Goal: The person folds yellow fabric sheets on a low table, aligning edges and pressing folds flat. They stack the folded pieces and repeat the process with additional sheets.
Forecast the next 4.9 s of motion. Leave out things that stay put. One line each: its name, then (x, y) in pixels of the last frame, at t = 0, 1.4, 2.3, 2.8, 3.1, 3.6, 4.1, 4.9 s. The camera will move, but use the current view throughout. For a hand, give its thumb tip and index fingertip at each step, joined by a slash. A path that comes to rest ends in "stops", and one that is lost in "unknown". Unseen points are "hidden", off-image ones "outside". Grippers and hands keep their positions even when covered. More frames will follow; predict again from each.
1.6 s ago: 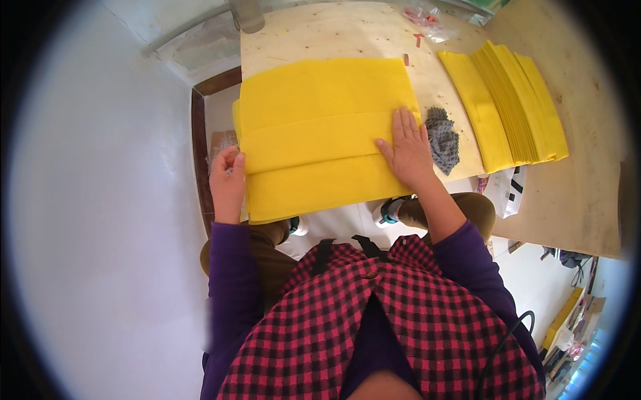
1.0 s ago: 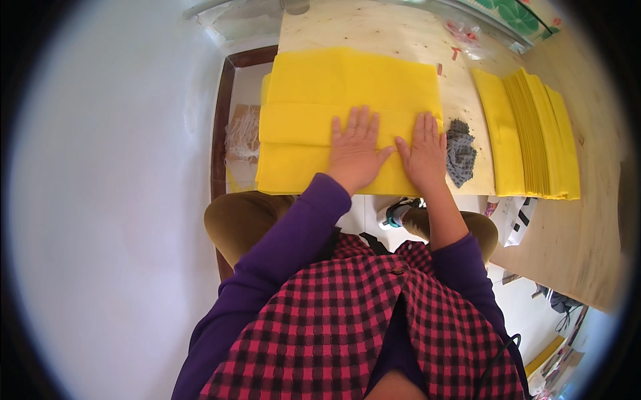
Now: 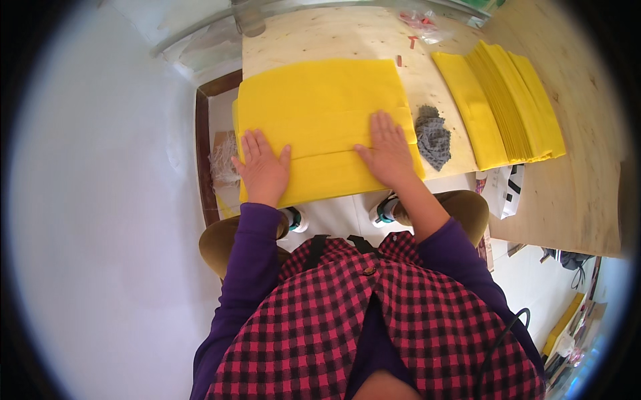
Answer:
yellow fabric sheet: (322, 110) (326, 108) (324, 111) (323, 115) (321, 114) (326, 129) (326, 128) (327, 133)
right hand: (355, 146)/(374, 115) (414, 143)/(403, 149) (413, 113)/(411, 118) (395, 83)/(394, 86) (398, 87)/(397, 84) (405, 100)/(406, 97) (406, 103)/(403, 98) (407, 107)/(407, 109)

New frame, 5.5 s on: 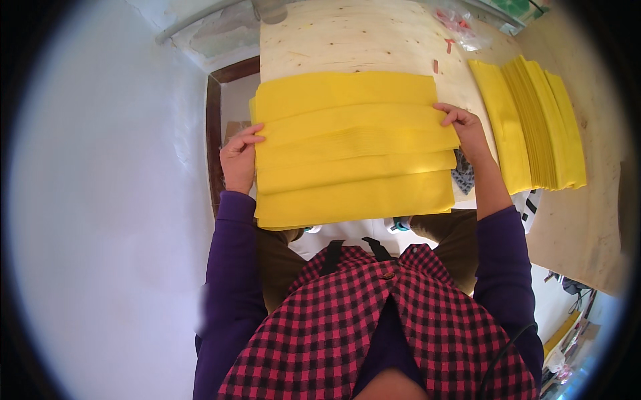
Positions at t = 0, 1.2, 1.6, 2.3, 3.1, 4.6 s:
left hand: (254, 142)/(261, 139) (231, 135)/(230, 116) (331, 138)/(320, 108) (334, 142)/(319, 114) (341, 144)/(325, 114) (334, 134)/(303, 108)
right hand: (446, 122)/(445, 125) (349, 140)/(359, 102) (348, 136)/(358, 99) (348, 133)/(362, 96) (394, 128)/(420, 103) (400, 127)/(422, 102)

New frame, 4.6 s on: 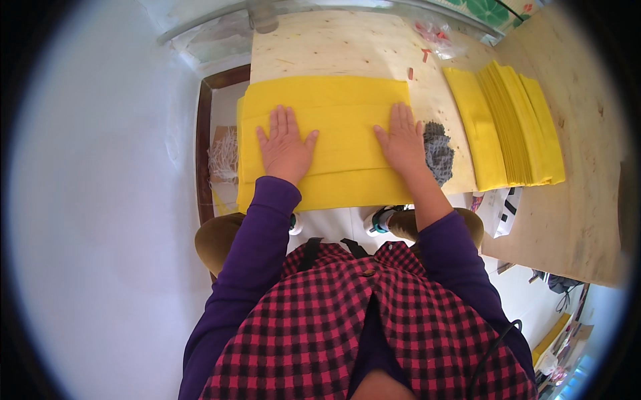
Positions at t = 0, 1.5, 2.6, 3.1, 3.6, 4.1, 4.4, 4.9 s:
yellow fabric sheet: (339, 138) (336, 134) (468, 150) (480, 130) (475, 135) (475, 136) (476, 134) (478, 128)
left hand: (313, 133)/(286, 109) (291, 164)/(301, 162) (443, 111)/(444, 105) (466, 90)/(464, 85) (458, 90)/(457, 88) (457, 88)/(456, 83) (457, 87)/(455, 79) (469, 67)/(456, 42)
right hand: (375, 128)/(396, 105) (397, 105)/(403, 103) (501, 201)/(501, 201) (499, 176)/(503, 175) (497, 187)/(502, 183) stops

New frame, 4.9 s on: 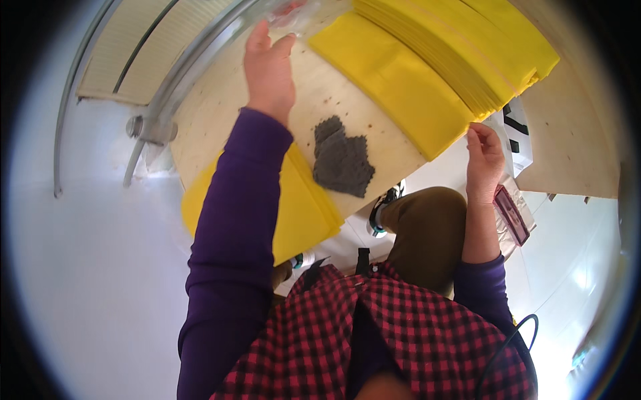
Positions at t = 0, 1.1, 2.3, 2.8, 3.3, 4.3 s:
yellow fabric sheet: (290, 205) (290, 205) (266, 188) stops
left hand: (290, 38)/(265, 24) (217, 262)/(214, 250) (214, 241)/(212, 236) (210, 240)/(205, 240) stops
right hand: (466, 132)/(468, 125) (343, 196)/(339, 176) (343, 183)/(340, 156) stops

